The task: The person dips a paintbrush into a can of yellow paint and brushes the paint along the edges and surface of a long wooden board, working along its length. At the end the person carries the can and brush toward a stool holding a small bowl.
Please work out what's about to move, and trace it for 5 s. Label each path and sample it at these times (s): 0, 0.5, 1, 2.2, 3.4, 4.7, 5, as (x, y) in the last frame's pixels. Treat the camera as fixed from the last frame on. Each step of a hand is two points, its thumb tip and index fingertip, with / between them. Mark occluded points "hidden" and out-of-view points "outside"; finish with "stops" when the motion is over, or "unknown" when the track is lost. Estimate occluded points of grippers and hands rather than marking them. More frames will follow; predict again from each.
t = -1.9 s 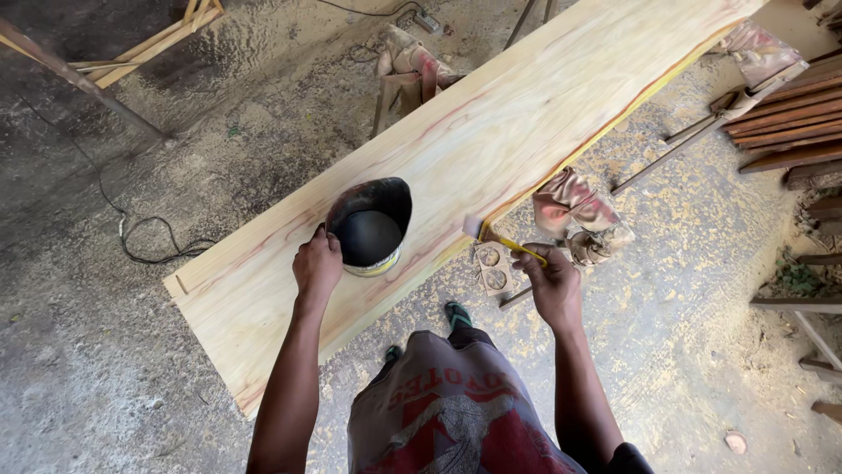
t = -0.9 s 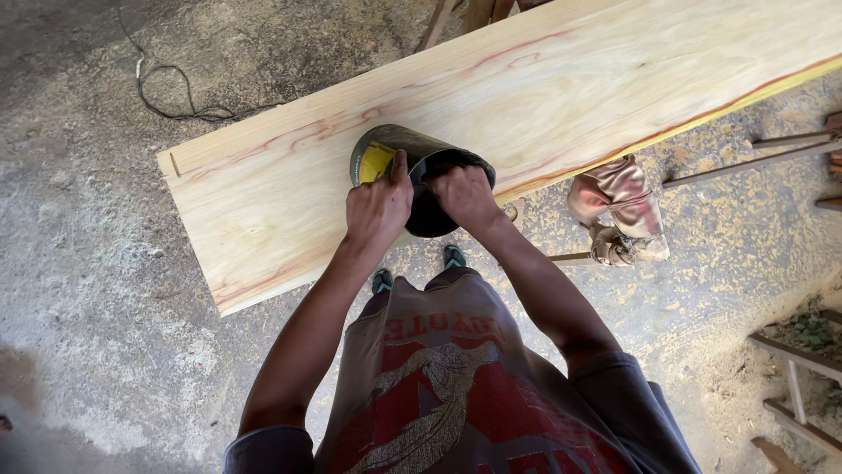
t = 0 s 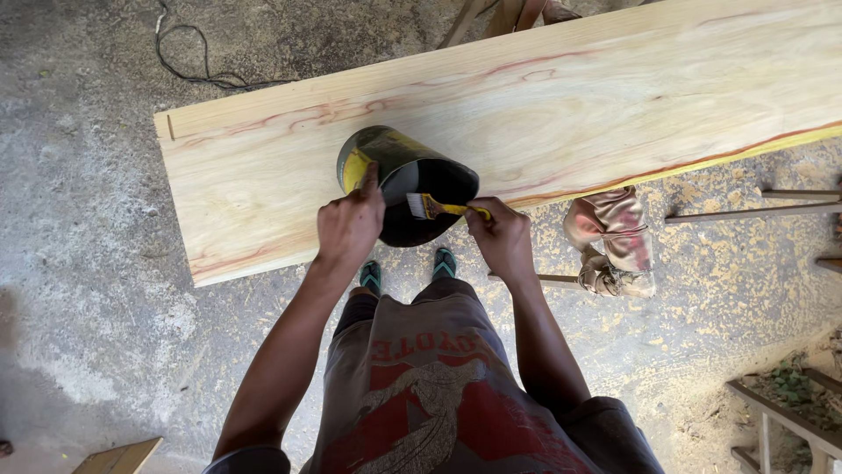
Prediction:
green and yellow paint can: (407, 186) (353, 195) (310, 167) (294, 179) (280, 167) (314, 192) (322, 194)
yellow-handled paintbrush: (445, 208) (406, 221) (355, 217) (359, 282) (459, 264) hidden hidden
left hand: (373, 191)/(367, 165) (302, 185)/(305, 165) (257, 160)/(263, 155) (243, 164)/(253, 156) (225, 160)/(239, 157) (288, 202)/(276, 170) (301, 213)/(286, 178)
right hand: (472, 214)/(473, 206) (424, 245)/(428, 227) (363, 249)/(371, 225) (362, 301)/(363, 289) (462, 279)/(462, 271) (344, 198)/(354, 200) (354, 199)/(366, 199)

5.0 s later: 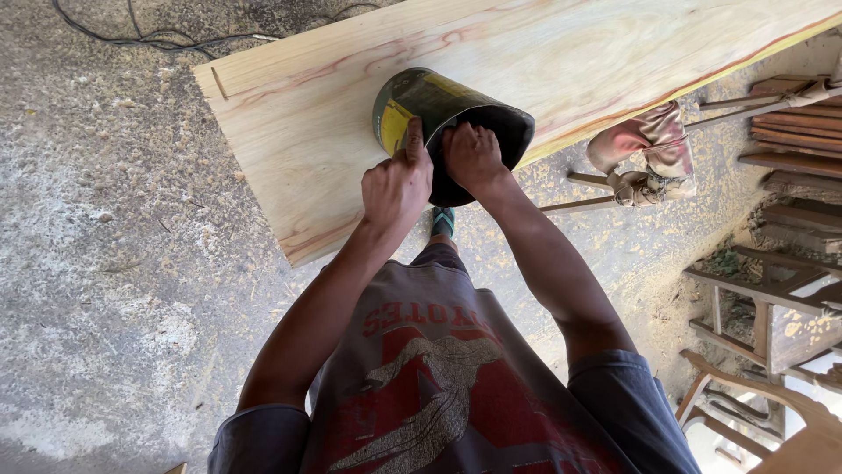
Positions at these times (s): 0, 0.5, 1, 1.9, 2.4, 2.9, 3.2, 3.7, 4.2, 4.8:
green and yellow paint can: (451, 129) (450, 136) (449, 126) (452, 126) (436, 140) (363, 137) (350, 146) (373, 167) (369, 162) (385, 168)
yellow-handled paintbrush: hidden (480, 159) (512, 182) (498, 195) (494, 199) (470, 205) (386, 249) (390, 254) (412, 250) (333, 281)
left hand: (422, 155)/(410, 117) (416, 149)/(404, 113) (414, 122)/(410, 89) (412, 128)/(406, 102) (392, 150)/(381, 122) (308, 147)/(307, 140) (285, 149)/(283, 122) (312, 139)/(309, 146) (313, 134)/(311, 125) (330, 139)/(320, 141)
right hand: (447, 139)/(454, 139) (502, 175)/(503, 162) (529, 209)/(532, 194) (509, 211)/(511, 205) (505, 212)/(508, 206) (477, 225)/(478, 217) (398, 267)/(401, 255) (408, 273)/(409, 262) (420, 273)/(422, 260) (351, 296)/(352, 284)

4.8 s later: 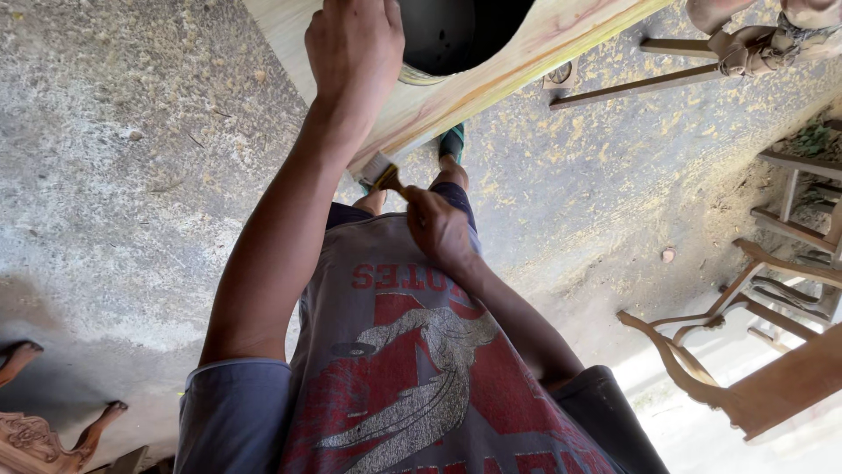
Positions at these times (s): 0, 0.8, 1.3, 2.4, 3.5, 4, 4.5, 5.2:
green and yellow paint can: (458, 32) (455, 40) (447, 44) (415, 6) outside outside outside outside
yellow-handled paintbrush: (396, 184) (379, 194) (396, 192) (452, 149) (560, 10) (538, 10) (521, 9) outside
left hand: outside (385, 0)/(382, 16) (372, 2)/(375, 17) outside outside outside outside outside
right hand: (417, 200)/(418, 187) (405, 214)/(401, 199) (401, 218)/(398, 203) (451, 175)/(457, 170) (603, 24)/(611, 6) (490, 25)/(493, 28) (548, 11)/(544, 3) outside

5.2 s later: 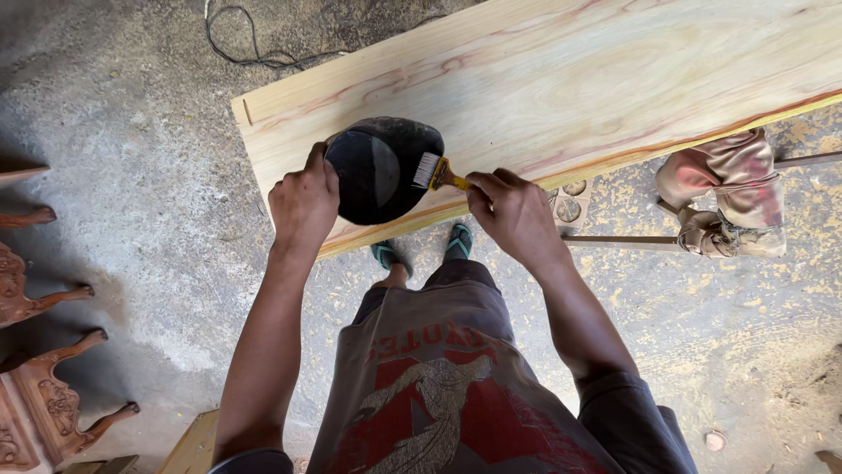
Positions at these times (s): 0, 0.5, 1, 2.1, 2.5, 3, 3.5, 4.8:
green and yellow paint can: (382, 170) (349, 166) (344, 161) (342, 156) (321, 164) (312, 170) (322, 162) (328, 154)
yellow-handled paintbrush: (450, 178) (423, 180) (402, 184) (529, 219) (572, 210) (494, 240) (537, 222) (470, 242)
left hand: (326, 164)/(322, 148) (293, 166)/(292, 162) (291, 165)/(292, 165) (287, 160)/(288, 158) (258, 173)/(259, 177) (250, 178)/(252, 184) (257, 172)/(261, 168) (263, 159)/(267, 154)
right hand: (475, 190)/(472, 179) (443, 203)/(448, 183) (420, 208)/(424, 188) (528, 233)/(521, 223) (571, 220)/(561, 211) (494, 265)/(496, 253) (542, 240)/(544, 231) (479, 263)/(480, 251)

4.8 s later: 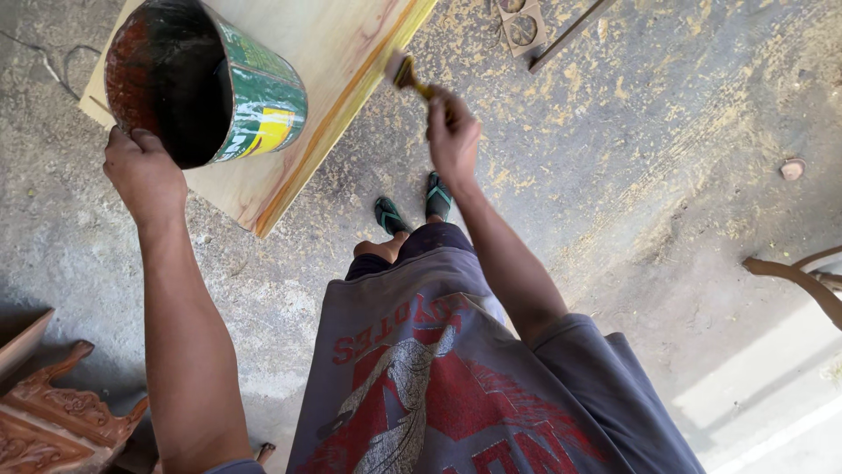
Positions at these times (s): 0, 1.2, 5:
yellow-handled paintbrush: (414, 83) (354, 164) (328, 205)
right hand: (437, 99)/(431, 88) (377, 168)/(371, 157) (334, 232)/(335, 223)

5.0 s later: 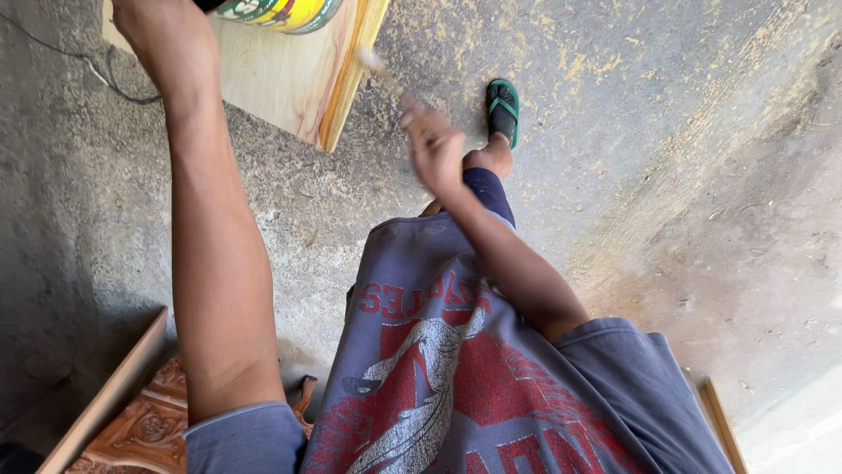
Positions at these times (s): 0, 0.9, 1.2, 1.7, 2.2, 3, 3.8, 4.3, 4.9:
green and yellow paint can: hidden outside outside (210, 11) (215, 22) outside outside outside outside
yellow-handled paintbrush: (393, 88) (409, 52) outside outside outside outside hidden outside outside
right hand: (408, 124)/(406, 113) (421, 56)/(412, 46) outside outside outside outside unknown

